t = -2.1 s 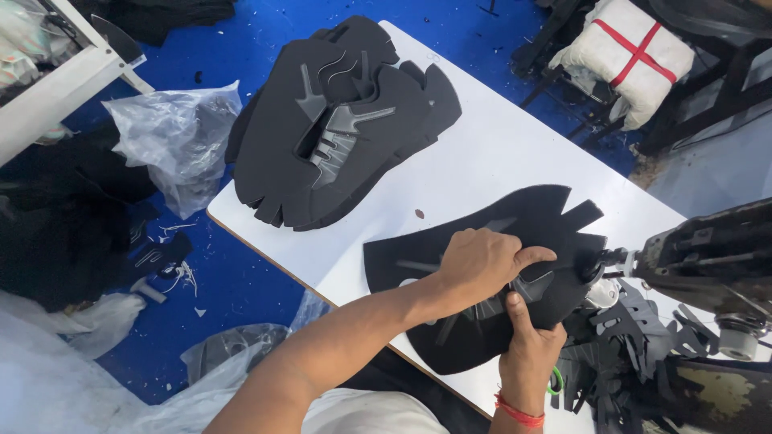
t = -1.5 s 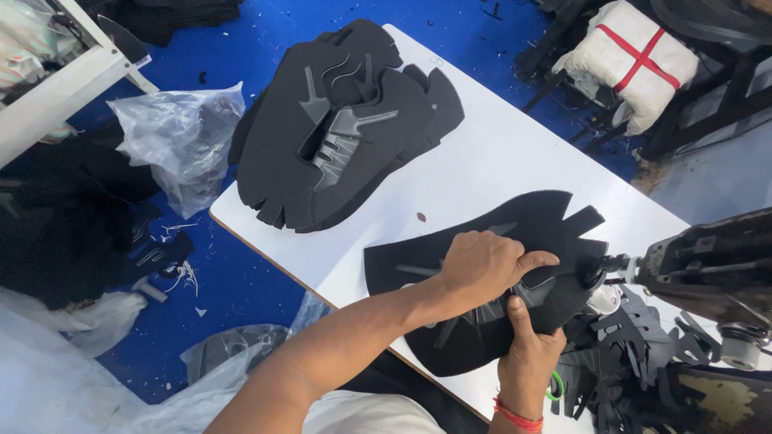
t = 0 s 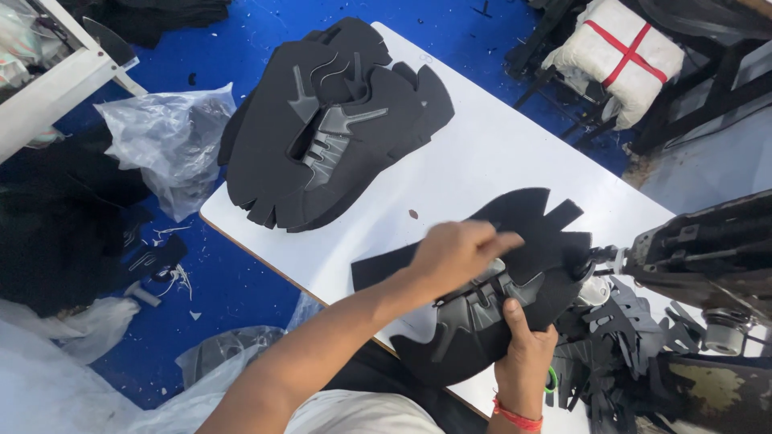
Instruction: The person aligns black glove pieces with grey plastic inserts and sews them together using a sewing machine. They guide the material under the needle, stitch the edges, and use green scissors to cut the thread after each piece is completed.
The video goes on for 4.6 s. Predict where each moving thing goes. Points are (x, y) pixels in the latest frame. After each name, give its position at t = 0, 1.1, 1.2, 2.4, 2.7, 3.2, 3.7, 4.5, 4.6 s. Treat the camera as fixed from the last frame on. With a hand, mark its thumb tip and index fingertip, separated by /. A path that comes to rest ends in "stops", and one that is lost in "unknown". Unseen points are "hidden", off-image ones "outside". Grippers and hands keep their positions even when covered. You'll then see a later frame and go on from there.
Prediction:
black fabric piece with grey inserts: (485, 285) (479, 278) (479, 280) (478, 285) (479, 283) (479, 264) (481, 242) stops
left hand: (516, 245)/(476, 254) (468, 234)/(432, 232) (470, 235)/(427, 233) (473, 233)/(429, 233) (475, 233)/(433, 233) (482, 212)/(448, 196) (512, 187)/(455, 158) stops
right hand: (513, 302)/(517, 286) (493, 337)/(499, 323) (489, 342)/(494, 328) (484, 356)/(495, 338) (482, 354)/(492, 337) (485, 335)/(481, 319) (428, 316)/(438, 295) (424, 315)/(432, 289) (423, 315)/(430, 290)

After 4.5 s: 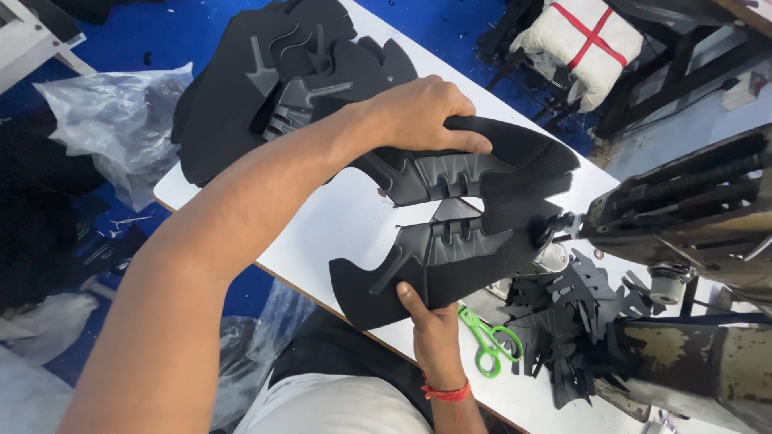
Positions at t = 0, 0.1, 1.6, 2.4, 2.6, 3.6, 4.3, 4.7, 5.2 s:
black fabric piece with grey inserts: (456, 212) (455, 213) (450, 213) (508, 184) stops
black fabric piece with grey inserts: (275, 106) (275, 106) (275, 106) (275, 106) (275, 106) (275, 106) (284, 98) (286, 103) (447, 316)
grey pronged plastic insert: hidden hidden hidden hidden hidden (587, 329) (500, 340) (425, 329) (514, 399)
left hand: (485, 154)/(429, 129) (483, 153)/(433, 132) (475, 153)/(428, 138) (558, 161)/(557, 137) (432, 269)/(421, 271) (423, 297)/(408, 296) (261, 105)/(206, 77) (262, 83)/(215, 48) (419, 308)/(429, 275)

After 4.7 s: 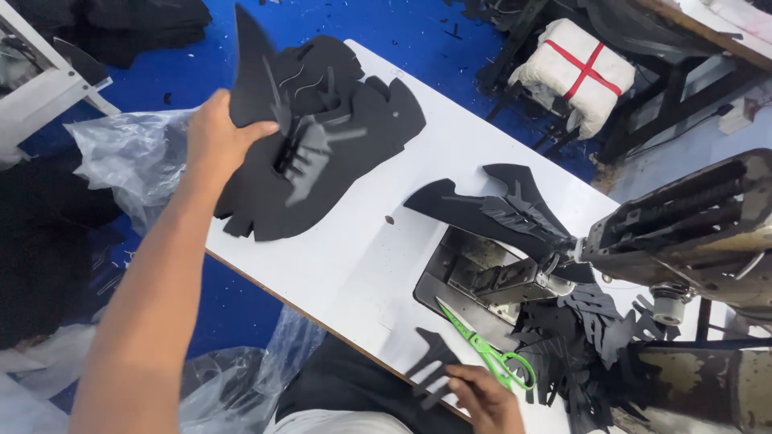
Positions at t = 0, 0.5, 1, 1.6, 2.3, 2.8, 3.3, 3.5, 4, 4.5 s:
black fabric piece with grey inserts: (296, 151) (459, 363) (522, 419) (511, 399) (525, 394) (521, 389) stops
grey pronged plastic insert: (437, 365) outside outside (504, 406) (504, 401) (501, 396) stops
left hand: (274, 135)/(231, 107) (426, 355)/(435, 319) (551, 395)/(568, 342) (529, 389)/(507, 381) (523, 386)/(499, 374) (520, 382)/(495, 369) (518, 381)/(493, 369) (519, 382)/(494, 369) stops
right hand: (456, 383)/(453, 369) outside/(464, 409) outside (536, 400)/(543, 372) (566, 403)/(561, 374) (580, 415)/(557, 395) (573, 418)/(552, 396) (555, 416)/(545, 397) (524, 414)/(538, 407) (520, 413)/(526, 405)

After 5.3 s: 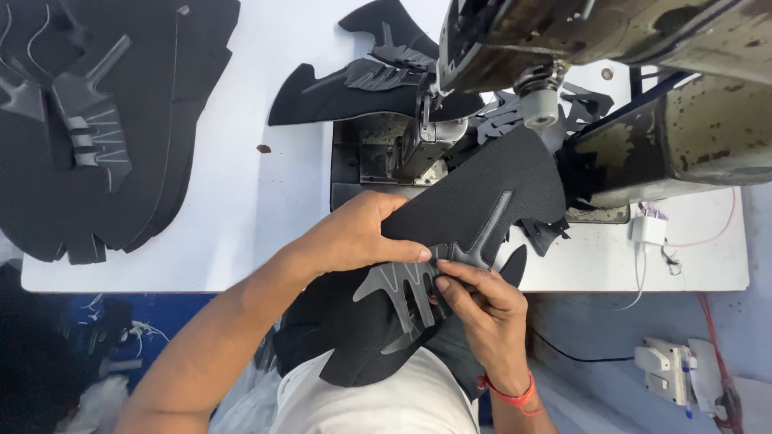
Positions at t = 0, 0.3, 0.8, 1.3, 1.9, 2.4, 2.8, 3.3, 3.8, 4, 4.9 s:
black fabric piece with grey inserts: (428, 263) (427, 242) (393, 206) (381, 189) (386, 166) (382, 171) (379, 168) (382, 168) (379, 170) (380, 173) (386, 173)
grey pronged plastic insert: (401, 287) (404, 271) (371, 218) (371, 191) (388, 157) (388, 154) (391, 147) (394, 150) (392, 155) stops
left hand: (425, 258)/(433, 226) (425, 239)/(437, 206) (397, 185)/(396, 179) (397, 156)/(405, 148) (411, 126)/(415, 115) (400, 165)/(392, 86) (402, 147)/(395, 94) (405, 148)/(399, 95) (414, 153)/(393, 102) (413, 156)/(393, 106) (417, 159)/(394, 109)
right hand: (443, 286)/(442, 266) (444, 271)/(442, 250) (413, 235)/(416, 214) (413, 205)/(415, 183) (436, 154)/(448, 139) (442, 167)/(434, 145) (435, 146)/(428, 117) (431, 149)/(434, 141) (425, 164)/(423, 152) (436, 170)/(435, 150) (443, 166)/(441, 142)

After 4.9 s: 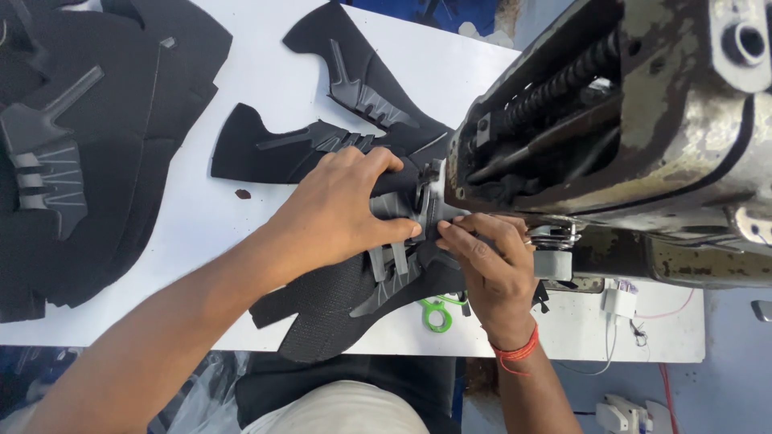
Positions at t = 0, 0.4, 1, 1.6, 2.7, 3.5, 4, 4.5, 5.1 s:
black fabric piece with grey inserts: (355, 125) (355, 125) (355, 125) (355, 125) (355, 125) (355, 125) (355, 125) (283, 177) (273, 223)
black fabric piece with grey inserts: (380, 247) (373, 230) (378, 227) (383, 208) (388, 192) (373, 190) (372, 184) (386, 199) (386, 199)
grey pronged plastic insert: (392, 229) (390, 211) (394, 206) (400, 197) (417, 240) (411, 239) (411, 232) (422, 235) (422, 235)
green scissors: (434, 307) (434, 307) (434, 307) (434, 307) (434, 307) (434, 307) (434, 307) (398, 313) (358, 318)
left hand: (414, 236)/(392, 174) (411, 226)/(393, 159) (413, 233)/(397, 152) (413, 226)/(416, 131) (397, 227)/(392, 213) (395, 223)/(391, 217) (394, 217)/(390, 221) (327, 232)/(291, 201) (306, 243)/(290, 264)
right hand: (441, 244)/(442, 225) (451, 230)/(444, 212) (447, 229)/(447, 208) (447, 227)/(450, 210) (489, 252)/(491, 224) (463, 234)/(436, 206) (448, 265)/(427, 235) (449, 329)/(448, 308) (359, 360)/(373, 338)

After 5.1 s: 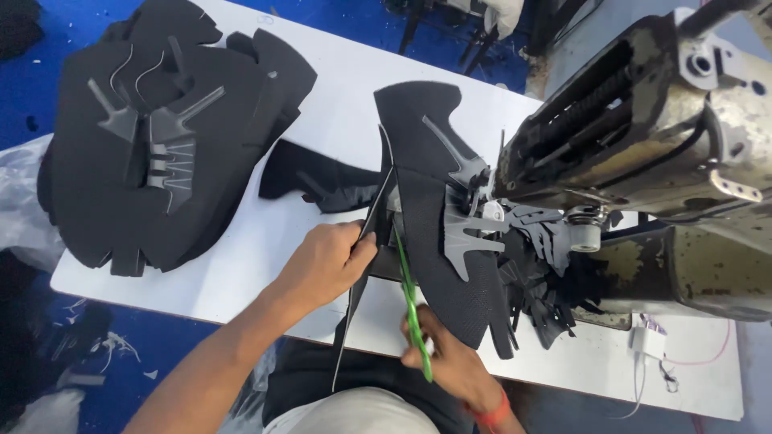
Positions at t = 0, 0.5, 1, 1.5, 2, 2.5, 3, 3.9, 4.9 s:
black fabric piece with grey inserts: (352, 217) (341, 152) (498, 66) hidden hidden hidden hidden hidden hidden
black fabric piece with grey inserts: (437, 211) (437, 211) (460, 233) (457, 240) (453, 234) (452, 214) (456, 220) (456, 226) (449, 218)
grey pronged plastic insert: (466, 235) (466, 235) (471, 244) (485, 226) (476, 223) (478, 236) (470, 238) (459, 232) (455, 216)
green scissors: (411, 301) (414, 287) (454, 263) stops
left hand: (372, 238)/(355, 256) (336, 217)/(317, 218) (463, 175)/(472, 136) (470, 234)/(446, 181) (459, 214)/(451, 166) (479, 184)/(508, 165) (497, 184)/(510, 179) (464, 252)/(453, 186) (446, 227)/(465, 190)
right hand: (398, 353)/(410, 339) (409, 321)/(414, 316) (564, 323)/(541, 299) (536, 241)/(504, 210) (532, 239)/(489, 209) (512, 251)/(494, 220) (506, 247)/(496, 221) (509, 240)/(497, 230) (482, 235)/(486, 217)

